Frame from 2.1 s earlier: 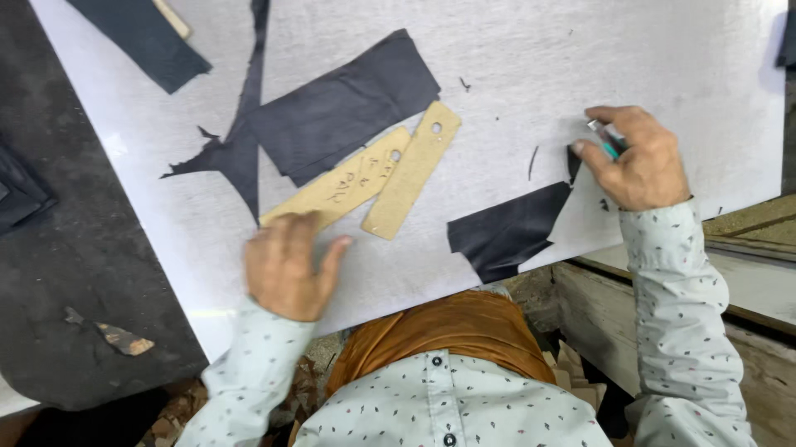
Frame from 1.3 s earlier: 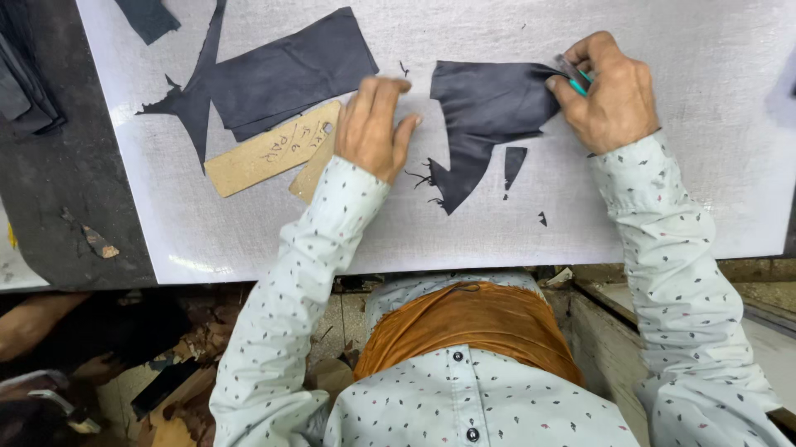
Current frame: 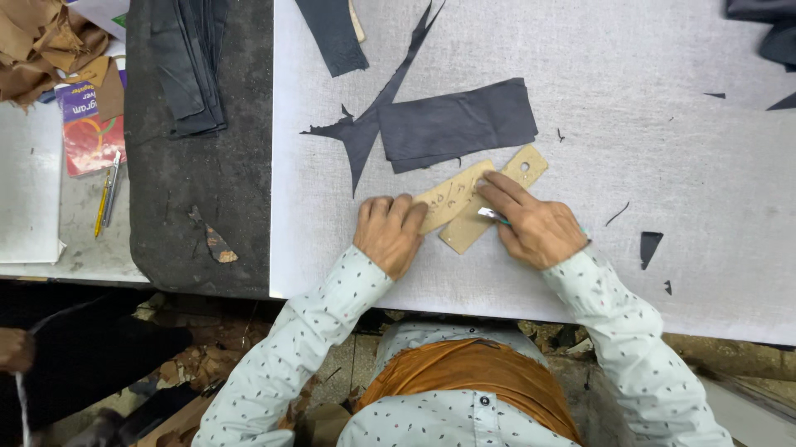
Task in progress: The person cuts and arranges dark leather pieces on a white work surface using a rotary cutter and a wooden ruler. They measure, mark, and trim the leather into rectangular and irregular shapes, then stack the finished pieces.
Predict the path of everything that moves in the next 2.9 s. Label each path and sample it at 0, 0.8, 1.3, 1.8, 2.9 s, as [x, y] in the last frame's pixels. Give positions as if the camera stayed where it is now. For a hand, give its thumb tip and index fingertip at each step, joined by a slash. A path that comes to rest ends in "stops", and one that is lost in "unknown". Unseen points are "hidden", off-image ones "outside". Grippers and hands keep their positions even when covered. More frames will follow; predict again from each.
teal-handled cutter knife: [496, 217] [534, 195] [412, 157] [378, 138] [407, 123]
rectangular black leather pieces: [456, 123] [482, 120] [380, 153] [345, 128] [378, 103]
stack of black leather strips: [189, 65] [189, 65] [189, 65] [197, 49] [352, 112]
tan template with handwriting: [450, 199] [440, 226] [428, 224] stops
left hand: [419, 234]/[422, 200] [463, 139]/[450, 116] [274, 129]/[258, 115] [212, 65]/[181, 64] [351, 121]/[318, 45]
right hand: [507, 225]/[490, 190] [511, 185]/[503, 180] [380, 157]/[379, 143] [349, 135]/[361, 123] [375, 109]/[378, 95]

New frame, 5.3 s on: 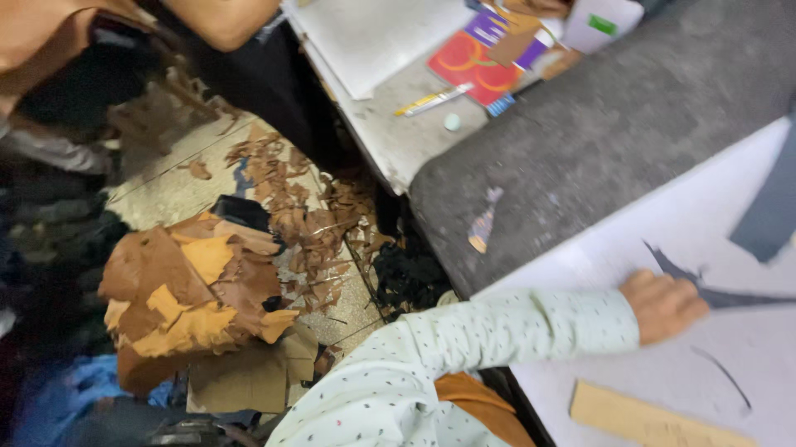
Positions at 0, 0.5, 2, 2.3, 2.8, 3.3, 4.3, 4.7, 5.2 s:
thin spiky leather scrap: [706, 294] [673, 286] [685, 347] outside hidden hidden hidden hidden hidden
tan template with handwriting: [653, 425] [653, 425] outside outside outside stops
left hand: [679, 318]/[690, 314] [644, 309]/[652, 295] [638, 383]/[635, 370] outside outside outside outside outside outside/[765, 415]

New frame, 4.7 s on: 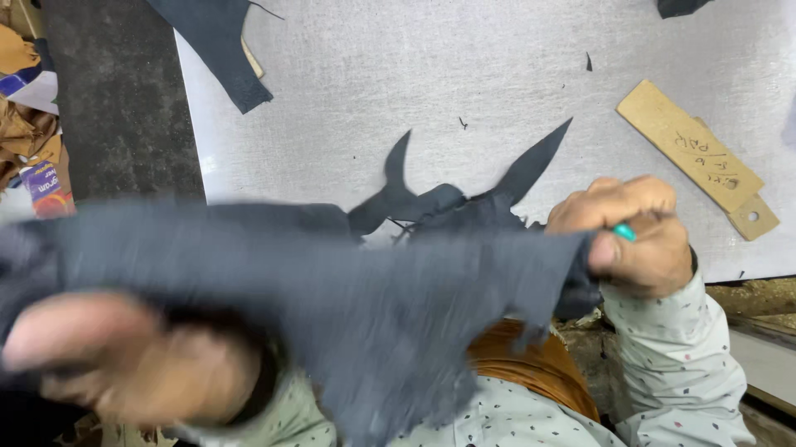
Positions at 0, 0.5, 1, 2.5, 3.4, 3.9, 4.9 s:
teal-handled cutter knife: [623, 232] [585, 225] [531, 213] [650, 206] [696, 230] [717, 241] [584, 220]
large ragged black leather piece: [361, 279] [496, 99] [482, 113] [492, 112] [525, 138] [539, 155] [504, 158]
left hand: [268, 165]/[264, 156] [404, 203]/[355, 163] [300, 187]/[296, 179] [255, 172]/[230, 153] [296, 200]/[282, 177] [357, 240]/[333, 245] [308, 277]/[269, 262]
right hand: [606, 247]/[578, 262] [561, 208]/[578, 187] [517, 208]/[514, 194] [635, 202]/[635, 185] [680, 211]/[681, 200] [675, 241]/[686, 225] [566, 221]/[576, 197]

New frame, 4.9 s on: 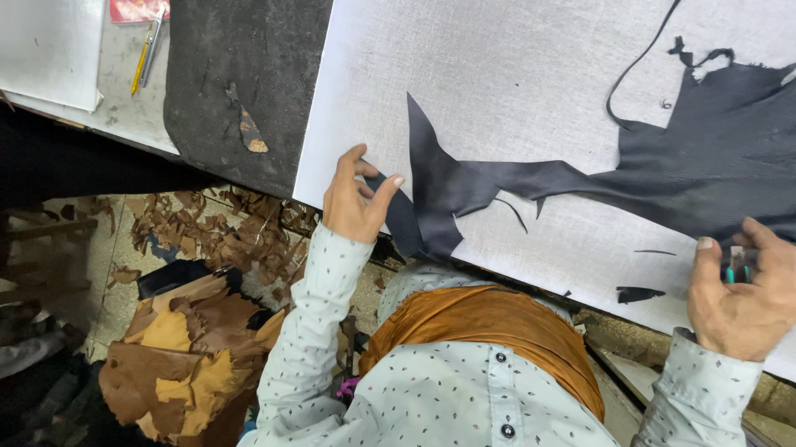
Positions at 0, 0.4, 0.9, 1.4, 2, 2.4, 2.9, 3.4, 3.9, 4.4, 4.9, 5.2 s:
teal-handled cutter knife: [736, 267] [682, 271] [524, 216] [469, 192] [710, 304] [781, 293] [647, 284] [560, 303] [636, 190] [605, 206] [795, 208] outside
large ragged black leather piece: [709, 161] [685, 157] [652, 160] [644, 164] [680, 169] [691, 123] [553, 127] [556, 145] [538, 152] [530, 147] [621, 218] outside
left hand: [401, 187]/[365, 152] [408, 144]/[390, 134] [403, 142]/[387, 140] [398, 138]/[384, 139] [582, 152]/[548, 114] [666, 49]/[641, 54] [455, 128]/[432, 86] [536, 163]/[552, 99] [533, 273]/[500, 251] [504, 269]/[498, 256] [509, 186]/[489, 196] outside/[745, 9]
right hand: [712, 258]/[743, 239] [667, 256]/[684, 237] [515, 214]/[526, 197] [477, 222]/[475, 188] [688, 282]/[750, 273] [766, 261]/[793, 267] [605, 277]/[644, 255] [547, 298]/[551, 298] [605, 197]/[648, 182] [583, 204]/[610, 203] [756, 213]/[754, 236] outside

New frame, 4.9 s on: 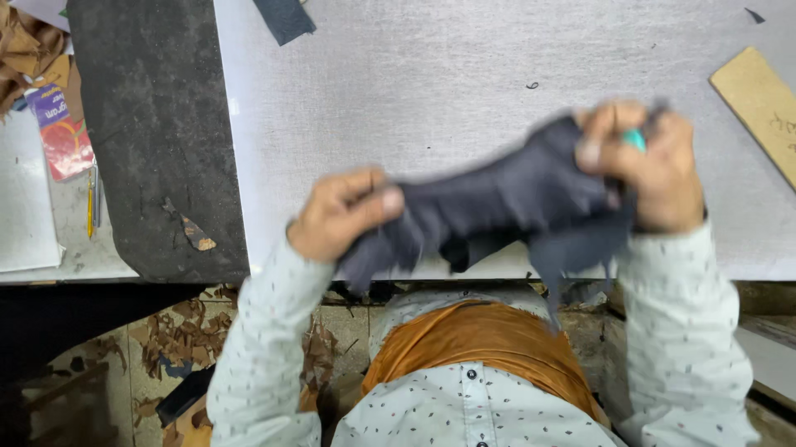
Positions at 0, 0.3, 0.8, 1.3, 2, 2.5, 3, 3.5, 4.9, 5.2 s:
teal-handled cutter knife: [636, 139] [769, 129] [598, 244] [598, 242] [577, 214] [536, 215] [674, 183] [719, 145] outside outside
tan template with handwriting: [761, 106] [761, 106] [761, 106] [761, 106] [761, 106] [761, 106] [761, 106] [761, 106] [768, 149] [766, 147]
large ragged black leather piece: [504, 199] [646, 22] [578, 133] [585, 128] [587, 129] [592, 124] [594, 121] [605, 126] [590, 140] [583, 142]
left hand: [398, 206]/[392, 220] outside/[489, 12] [456, 174]/[439, 150] [503, 232]/[516, 169] [410, 163]/[380, 139] [418, 119]/[419, 94] [553, 246]/[544, 155] [562, 243]/[554, 147] [422, 142]/[409, 134] [444, 156]/[424, 137]
right hand: [609, 155]/[619, 173] outside [580, 213]/[592, 215] [576, 207]/[575, 199] [564, 192]/[572, 171] [521, 207]/[533, 172] [651, 166]/[683, 151] [697, 136]/[718, 142] [792, 208]/outside [792, 211]/outside

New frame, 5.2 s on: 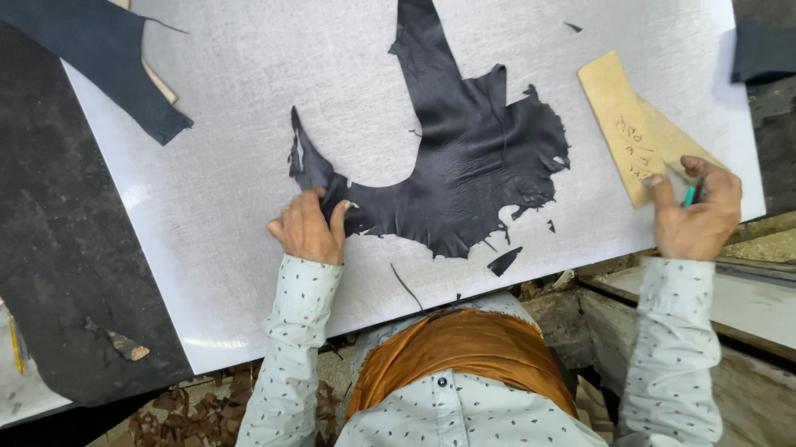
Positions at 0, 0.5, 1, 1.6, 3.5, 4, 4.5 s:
teal-handled cutter knife: [688, 194] [502, 244] [574, 245] outside hidden [473, 432] outside
large ragged black leather piece: [466, 161] [446, 174] [512, 216] outside hidden hidden hidden
left hand: [347, 203]/[322, 191] [427, 238]/[432, 187] [499, 250]/[544, 223] [470, 255]/[443, 229] [539, 415]/[537, 398] outside outside
right hand: [657, 179]/[675, 167] [480, 231]/[488, 225] [563, 243]/[542, 209] outside unknown

